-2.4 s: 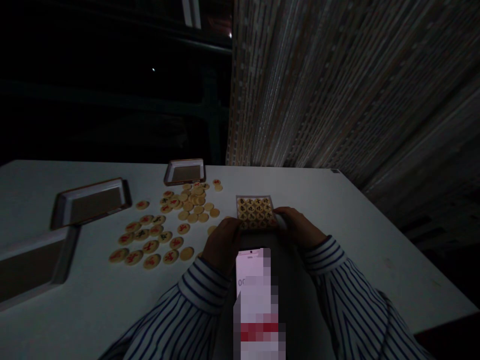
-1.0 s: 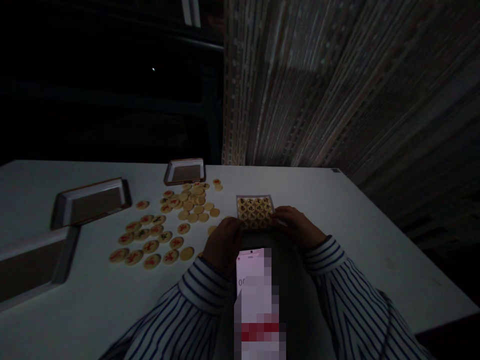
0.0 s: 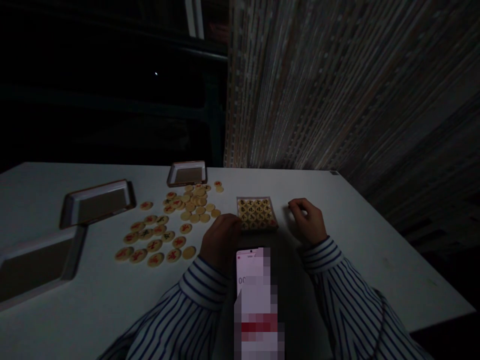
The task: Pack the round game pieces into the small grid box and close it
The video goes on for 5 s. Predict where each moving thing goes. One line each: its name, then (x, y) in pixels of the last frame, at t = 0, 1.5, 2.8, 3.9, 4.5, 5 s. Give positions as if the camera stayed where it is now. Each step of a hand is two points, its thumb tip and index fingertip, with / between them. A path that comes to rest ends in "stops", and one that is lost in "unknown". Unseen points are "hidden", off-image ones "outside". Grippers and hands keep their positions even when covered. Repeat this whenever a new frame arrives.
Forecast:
left hand: (239, 223)/(241, 221) (145, 219)/(149, 219) (124, 228)/(136, 219) (123, 229)/(133, 223) (117, 227)/(129, 222) (114, 226)/(126, 221)
right hand: (292, 205)/(289, 206) (297, 201)/(291, 202) (244, 205)/(238, 197) (218, 211)/(215, 209) (219, 218)/(212, 211) (217, 217)/(210, 211)

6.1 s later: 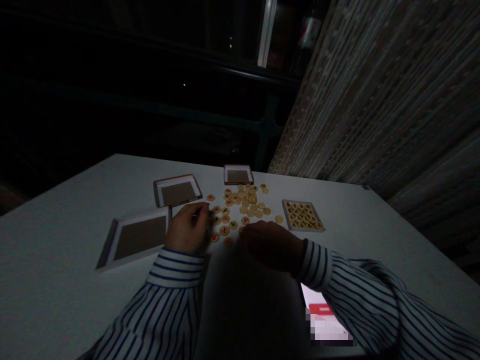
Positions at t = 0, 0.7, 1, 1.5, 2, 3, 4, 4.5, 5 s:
round wooden game piece with red character: (241, 242) (241, 242) (241, 242) (241, 242) (241, 242) (240, 242) (262, 229) (279, 228) (290, 218)
left hand: (206, 209)/(206, 207) (192, 211)/(194, 208) (191, 214)/(194, 208) (201, 215)/(204, 209) (219, 225)/(223, 222) (220, 224)/(224, 220) (257, 231)/(254, 226) (279, 227)/(273, 222) (290, 215)/(286, 210)
right hand: (249, 247)/(246, 243) (246, 243)/(246, 242) (247, 243)/(247, 242) (255, 242)/(250, 234) unknown

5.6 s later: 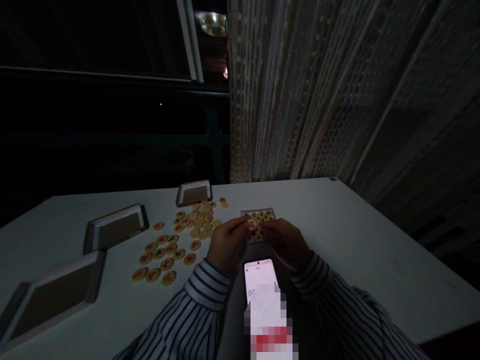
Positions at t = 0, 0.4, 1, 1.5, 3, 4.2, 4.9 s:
round wooden game piece with red character: (251, 225) (254, 228) (255, 231) (257, 230) (258, 234) (268, 231) (268, 232)
left hand: (253, 224)/(253, 219) (253, 228)/(254, 223) (253, 229)/(255, 228) (257, 230)/(256, 224) (254, 231)/(256, 231) (247, 236)/(248, 231) (247, 236)/(248, 232)
right hand: (266, 232)/(259, 229) (262, 236)/(253, 228) (262, 236)/(252, 227) (263, 236)/(256, 227) (259, 240)/(257, 230) (271, 237)/(269, 227) (271, 237)/(269, 229)

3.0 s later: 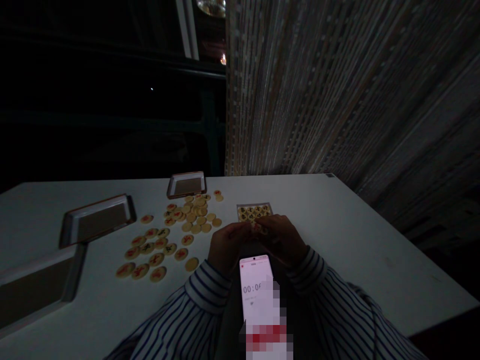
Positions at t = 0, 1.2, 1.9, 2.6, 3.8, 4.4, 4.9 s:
round wooden game piece with red character: (255, 229) (264, 226) stops
left hand: (251, 226)/(252, 226) (242, 231)/(244, 226) stops
right hand: (256, 236)/(253, 225) (267, 232)/(265, 223) stops

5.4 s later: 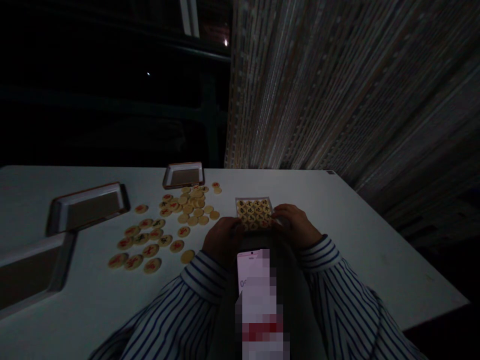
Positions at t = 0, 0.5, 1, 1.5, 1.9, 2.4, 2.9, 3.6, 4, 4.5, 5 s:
left hand: (241, 226)/(242, 223) (241, 226)/(242, 223) (241, 226)/(242, 223) (241, 230)/(242, 222) (238, 233)/(243, 221) (237, 232)/(243, 220) (238, 232)/(244, 221) (238, 232)/(244, 221) (234, 225)/(237, 216) (196, 218)/(195, 216) (132, 220)/(137, 218)
right hand: (274, 223)/(271, 218) (273, 224)/(270, 218) (273, 224)/(270, 218) (277, 231)/(272, 215) (278, 231)/(272, 214) (278, 231)/(271, 214) (277, 230)/(271, 214) (277, 232)/(272, 214) (281, 218)/(277, 208) (288, 210)/(284, 208) (287, 206)/(284, 207)

